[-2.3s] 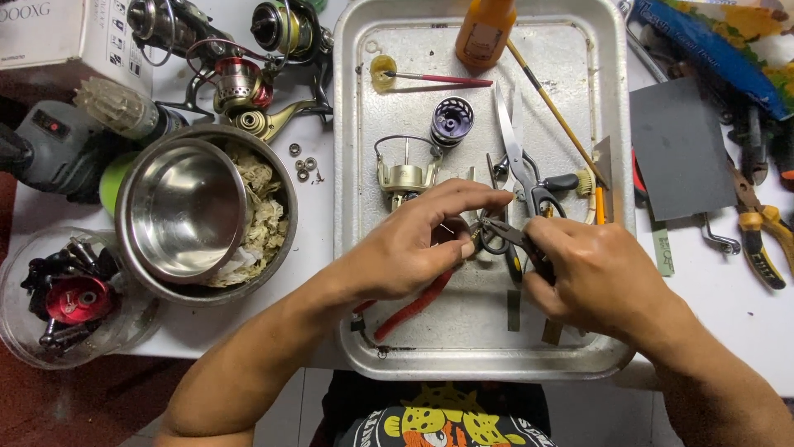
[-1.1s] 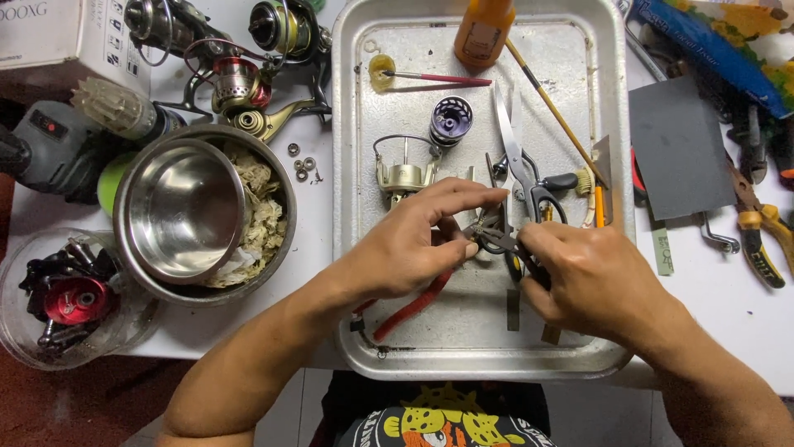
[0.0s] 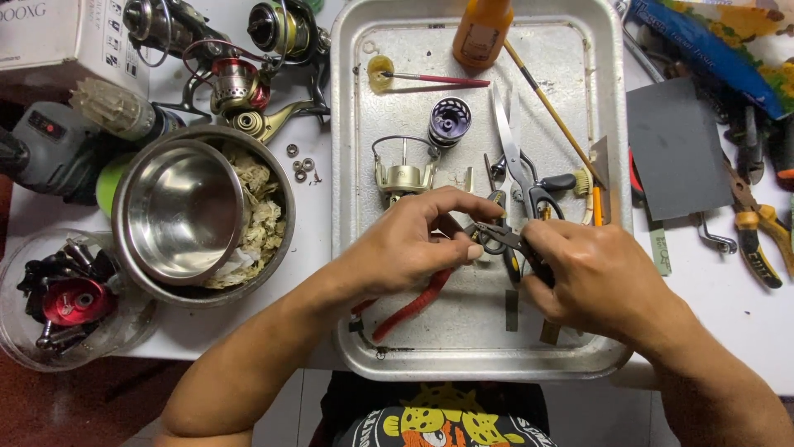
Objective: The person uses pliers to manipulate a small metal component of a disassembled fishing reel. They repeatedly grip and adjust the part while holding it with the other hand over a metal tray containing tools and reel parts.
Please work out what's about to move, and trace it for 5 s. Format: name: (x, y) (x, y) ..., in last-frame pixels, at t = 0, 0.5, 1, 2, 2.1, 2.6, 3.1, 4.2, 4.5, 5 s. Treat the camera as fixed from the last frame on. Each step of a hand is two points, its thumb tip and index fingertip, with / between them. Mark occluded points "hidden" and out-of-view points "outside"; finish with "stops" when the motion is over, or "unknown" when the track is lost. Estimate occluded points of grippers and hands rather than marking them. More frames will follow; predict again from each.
left hand: (478, 250)/(499, 217) (472, 245)/(503, 212) (468, 245)/(503, 207) (469, 244)/(505, 206) (465, 246)/(506, 205) (463, 246)/(503, 206) (463, 249)/(506, 208) (463, 249)/(504, 199) stops

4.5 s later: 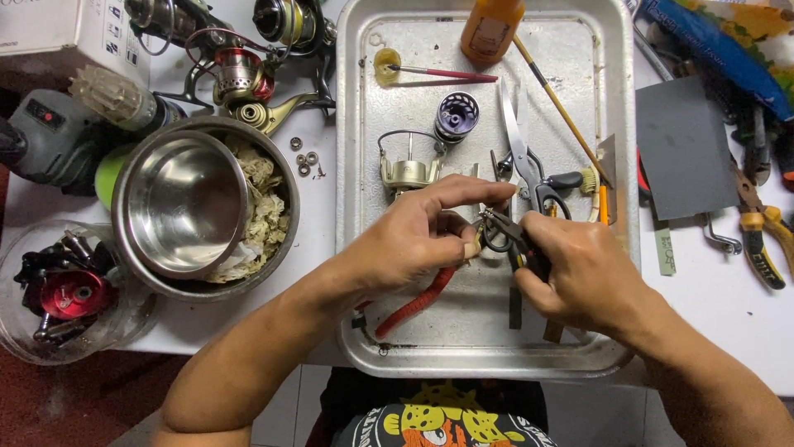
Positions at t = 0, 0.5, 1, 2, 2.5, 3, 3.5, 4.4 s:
left hand: (468, 249)/(513, 193) (469, 246)/(514, 196) (473, 244)/(514, 190) (469, 248)/(512, 189) (471, 241)/(510, 183) (480, 230)/(509, 185) (472, 235)/(511, 201) (477, 240)/(518, 194)
right hand: (525, 266)/(538, 259) (527, 264)/(541, 255) (524, 266)/(533, 261) (518, 268)/(524, 263) (524, 277)/(541, 268) (519, 277)/(533, 270) (537, 280)/(545, 263) (538, 280)/(549, 270)

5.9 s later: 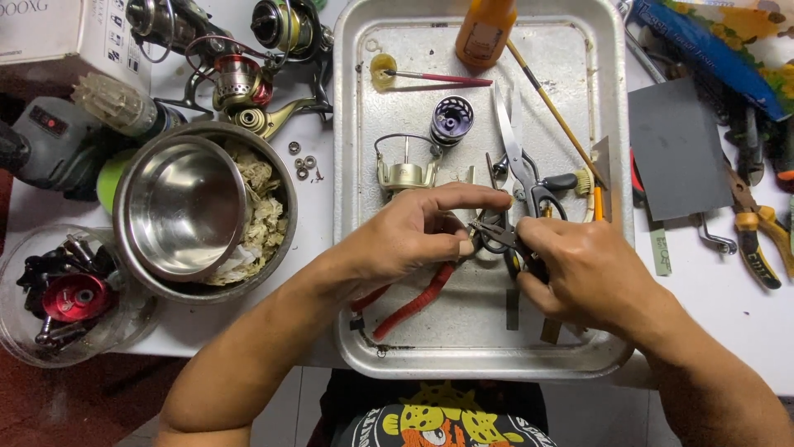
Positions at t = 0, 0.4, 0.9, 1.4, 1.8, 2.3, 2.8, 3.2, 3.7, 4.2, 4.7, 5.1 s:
left hand: (471, 247)/(509, 204) (470, 250)/(509, 193) (473, 255)/(518, 211) (470, 250)/(498, 212) (474, 251)/(496, 210) (460, 256)/(492, 215) (463, 255)/(490, 204) (462, 256)/(490, 206) (466, 256)/(490, 201) stops
right hand: (528, 270)/(532, 253) (529, 270)/(535, 255) (527, 279)/(526, 248) (525, 277)/(533, 257) (526, 275)/(535, 256) (529, 265)/(534, 246) (522, 281)/(533, 261) (521, 285)/(526, 262) (522, 278)/(530, 263) (519, 273)/(528, 268) stops

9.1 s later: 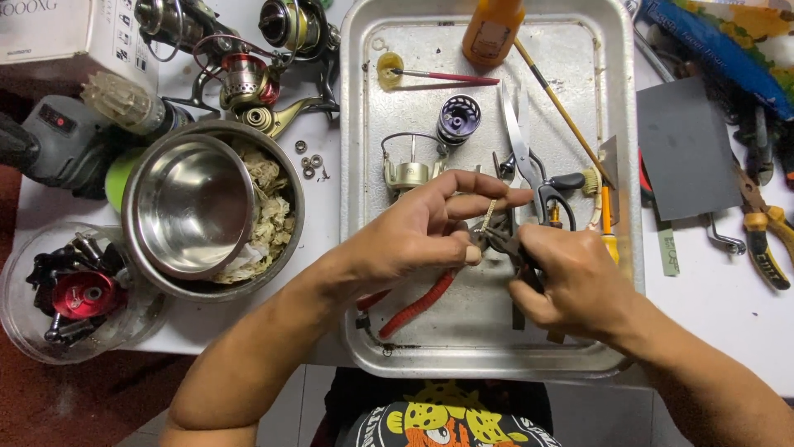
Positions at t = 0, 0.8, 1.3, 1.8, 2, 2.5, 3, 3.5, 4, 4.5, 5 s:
right hand: (513, 276)/(527, 270) (519, 267)/(531, 261) (525, 272)/(538, 272) (530, 269)/(542, 250) (526, 264)/(538, 247) (524, 277)/(532, 268) (524, 272)/(533, 272) (526, 285)/(539, 276) (526, 274)/(536, 269) (530, 269)/(538, 261) (529, 267)/(543, 258)

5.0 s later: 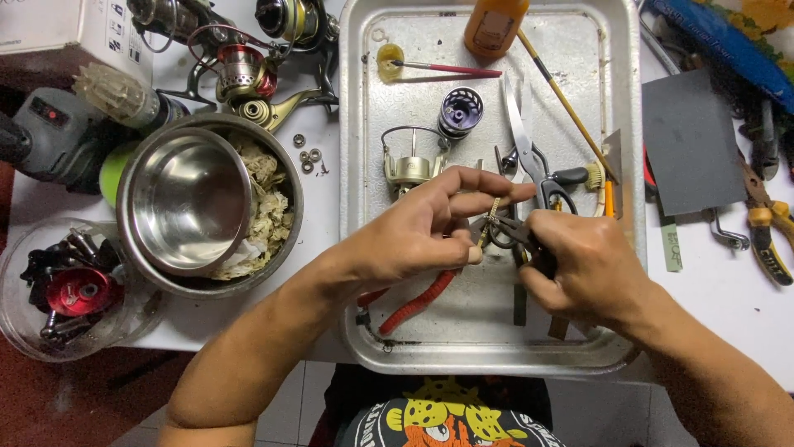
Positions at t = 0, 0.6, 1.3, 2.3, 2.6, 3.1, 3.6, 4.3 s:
dark-handled pliers: (528, 240) (520, 254) (519, 255) (524, 243) (520, 252) (515, 256) (517, 255) (531, 238)
right hand: (531, 263)/(546, 254) (528, 275)/(539, 268) (530, 275)/(539, 268) (530, 263)/(534, 251) (529, 267)/(538, 264) (527, 273)/(535, 268) (527, 273)/(536, 265) (532, 263)/(550, 255)

